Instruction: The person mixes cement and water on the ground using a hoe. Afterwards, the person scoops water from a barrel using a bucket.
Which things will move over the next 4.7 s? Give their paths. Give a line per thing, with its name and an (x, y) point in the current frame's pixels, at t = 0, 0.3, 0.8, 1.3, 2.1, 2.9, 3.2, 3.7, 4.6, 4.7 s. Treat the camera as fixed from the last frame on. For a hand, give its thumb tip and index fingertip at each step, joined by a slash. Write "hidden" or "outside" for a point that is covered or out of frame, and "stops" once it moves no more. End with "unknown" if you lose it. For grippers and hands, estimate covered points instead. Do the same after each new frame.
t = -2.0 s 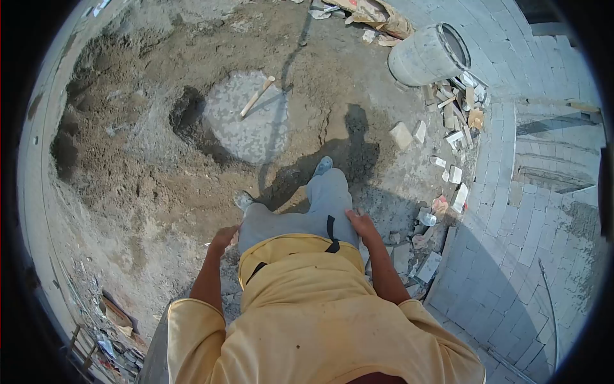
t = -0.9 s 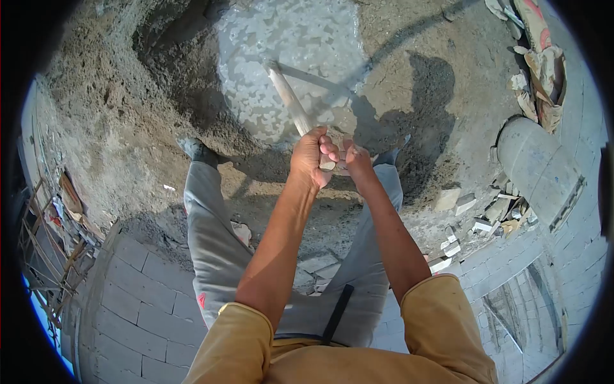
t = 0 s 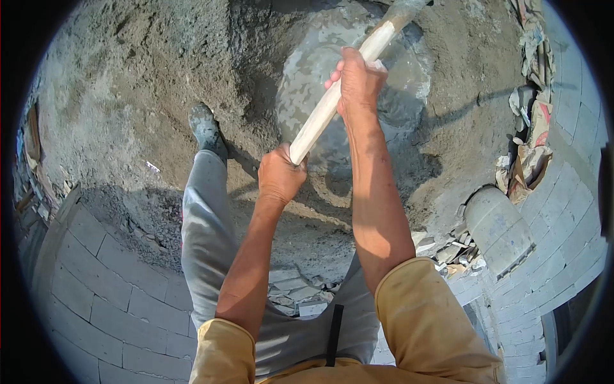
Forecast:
hoe with wooden handle: (360, 60) (269, 104) (305, 155) (201, 140) (333, 177) (198, 50) (282, 111) (349, 170) (217, 18) (218, 1)
left hand: (303, 158)/(294, 152) (278, 180)/(268, 189) (298, 222)/(289, 227) (280, 162)/(272, 158) (313, 257)/(306, 260) (271, 128)/(262, 129) (310, 162)/(300, 162) (301, 237)/(293, 239) (304, 128)/(295, 133) (312, 137)/(303, 139)
right hand: (344, 47)/(344, 51) (265, 83)/(268, 88) (289, 139)/(290, 142) (310, 64)/(313, 70) (303, 186)/(306, 190) (279, 32)/(281, 38) (293, 59)/(295, 64) (313, 159)/(313, 162) (301, 37)/(303, 42) (304, 41)/(303, 46)

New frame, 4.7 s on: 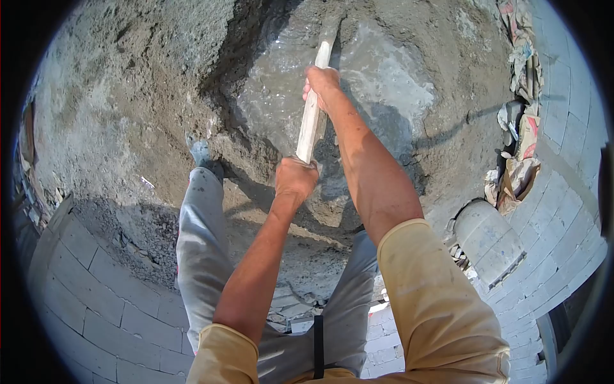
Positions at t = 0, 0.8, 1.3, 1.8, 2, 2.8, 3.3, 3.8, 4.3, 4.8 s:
hoe with wooden handle: (318, 79) (335, 204) (333, 64) (267, 102) (294, 139) (365, 219) (326, 214) (430, 180) (372, 218) (425, 201)
left hand: (313, 162)/(303, 164) (303, 281)/(296, 279) (252, 151)/(245, 146) (280, 181)/(267, 189) (299, 218)/(287, 224) (314, 282)/(307, 283) (308, 289)/(302, 294) (396, 241)/(388, 248) (334, 280)/(324, 279) (374, 251)/(367, 255)
right hand: (307, 66)/(306, 70) (316, 214)/(317, 218) (313, 47)/(314, 54) (254, 81)/(256, 85) (279, 124)/(284, 127) (344, 224)/(345, 230) (312, 225)/(313, 230) (423, 174)/(421, 177) (361, 212)/(361, 216) (419, 196)/(417, 198)

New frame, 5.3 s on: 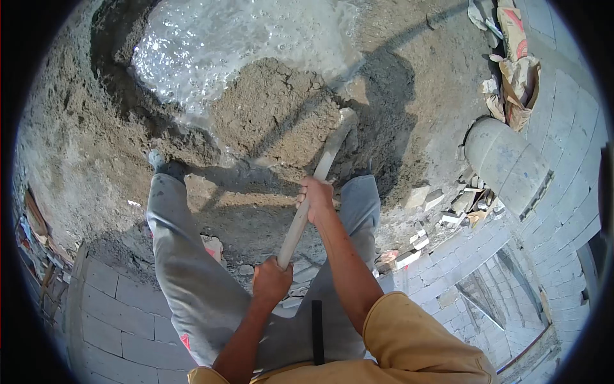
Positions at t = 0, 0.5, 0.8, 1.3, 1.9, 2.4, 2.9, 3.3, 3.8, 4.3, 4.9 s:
hoe with wooden handle: (319, 177) (337, 136) (288, 101) (290, 98) (360, 89) (304, 140) (285, 158) (338, 172) (300, 167) (387, 103) (326, 156)
left hand: (291, 263)/(279, 263) (267, 206)/(261, 200) (264, 192)/(256, 188) (275, 185)/(268, 184) (344, 151)/(334, 153) (278, 239)/(271, 240) (296, 244)/(292, 255) (313, 261)/(308, 260) (282, 248)/(271, 249) (354, 191)/(347, 201) (293, 239)/(284, 239)
right hand: (303, 177)/(305, 180) (292, 139)/(298, 145) (272, 108)/(275, 113) (275, 101)/(275, 109) (354, 75)/(353, 79) (280, 155)/(283, 160) (273, 158)/(276, 162) (319, 186)/(322, 190) (285, 166)/(287, 168) (371, 103)/(371, 111) (310, 155)/(312, 159)

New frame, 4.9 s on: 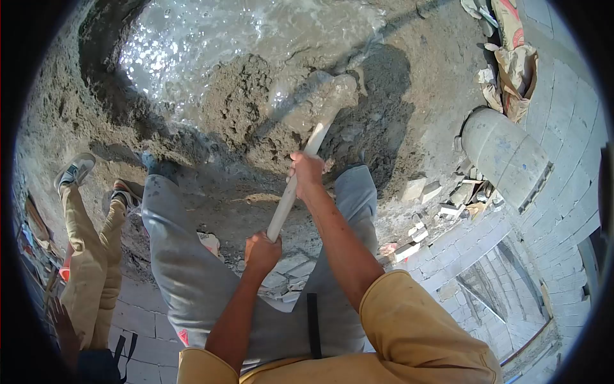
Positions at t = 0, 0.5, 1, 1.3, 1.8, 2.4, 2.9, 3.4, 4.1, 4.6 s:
hoe with wooden handle: (310, 151) (375, 109) (316, 149) (289, 166) (289, 176) (315, 196) (290, 121) (222, 5) (237, 49) (272, 170)
left hand: (278, 235)/(271, 235) (334, 196)/(329, 200) (268, 228)/(256, 225) (223, 249)/(217, 245) (235, 256)/(230, 252) (240, 251)/(234, 243) (235, 222)/(230, 216) (230, 88)/(228, 89) (248, 146)/(245, 150) (264, 259)/(259, 258)
right hand: (293, 151)/(295, 155) (360, 105)/(361, 110) (306, 138)/(309, 143) (248, 174)/(253, 182) (250, 188)/(256, 194) (267, 198)/(276, 205) (246, 136)/(250, 142) (215, 4)/(223, 11) (229, 48)/(233, 54) (243, 195)/(247, 200)

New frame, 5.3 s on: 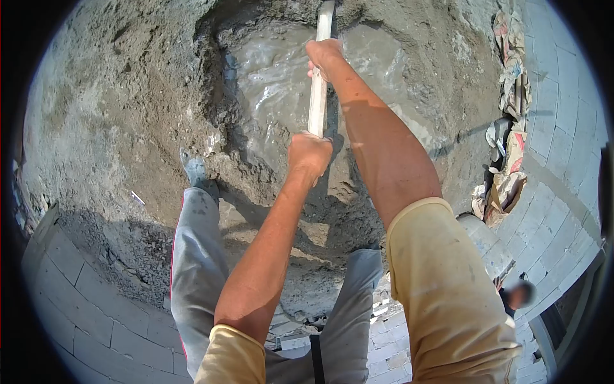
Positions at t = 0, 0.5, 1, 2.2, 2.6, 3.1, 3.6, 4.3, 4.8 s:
hoe with wooden handle: (321, 56) (341, 144) (352, 181) (351, 218) (348, 101) (248, 141) (260, 158) (267, 160) (356, 238)
small crumpled wrapper scrap: (211, 142) (211, 142) (211, 142) (211, 142) (211, 142) (211, 142) (227, 139) (114, 154) (114, 154)
left hand: (322, 134)/(316, 140) (336, 232)/(329, 237) (313, 259)/(307, 255) (322, 296)/(314, 291) (316, 214)/(308, 213) (287, 213)/(294, 230) (203, 147)/(210, 149) (299, 227)/(284, 225) (341, 302)/(335, 300)
right hand: (311, 43)/(313, 50) (329, 144)/(330, 151) (332, 193)/(330, 203) (332, 232)/(335, 236) (309, 117)/(313, 123) (238, 137)/(246, 141) (238, 136)/(243, 142) (243, 142)/(248, 144) (338, 250)/(342, 256)

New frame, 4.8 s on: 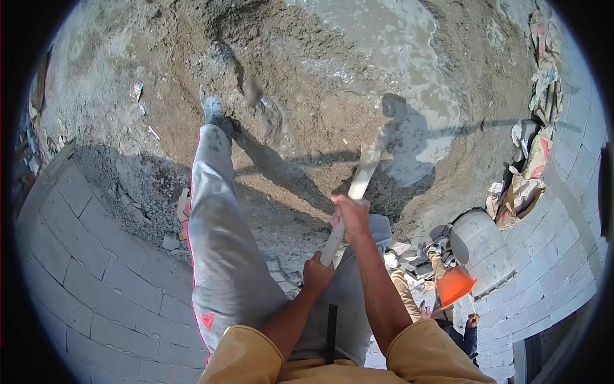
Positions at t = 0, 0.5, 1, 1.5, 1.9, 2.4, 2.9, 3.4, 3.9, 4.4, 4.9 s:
hoe with wooden handle: (357, 190) (274, 7) (270, 109) (377, 172) (249, 72) (327, 185) (372, 173) (357, 170) (368, 155) outside (331, 17)
left hand: (330, 258)/(325, 255) (291, 130)/(283, 127) (328, 191)/(329, 203) (365, 263)/(360, 259) (310, 164)/(310, 171) (390, 279)/(388, 283) (359, 261)/(350, 265) (318, 241)/(310, 238) (310, 235)/(303, 232) (314, 25)/(306, 29) (340, 96)/(339, 104)
right hand: (334, 195)/(336, 202) (225, 20)/(231, 30) (264, 112)/(271, 117) (347, 193)/(355, 194) (229, 81)/(243, 77) (319, 199)/(328, 200) (356, 167)/(356, 173) (344, 175)/(342, 178) (337, 176)/(341, 186) outside (322, 9)/(324, 14)

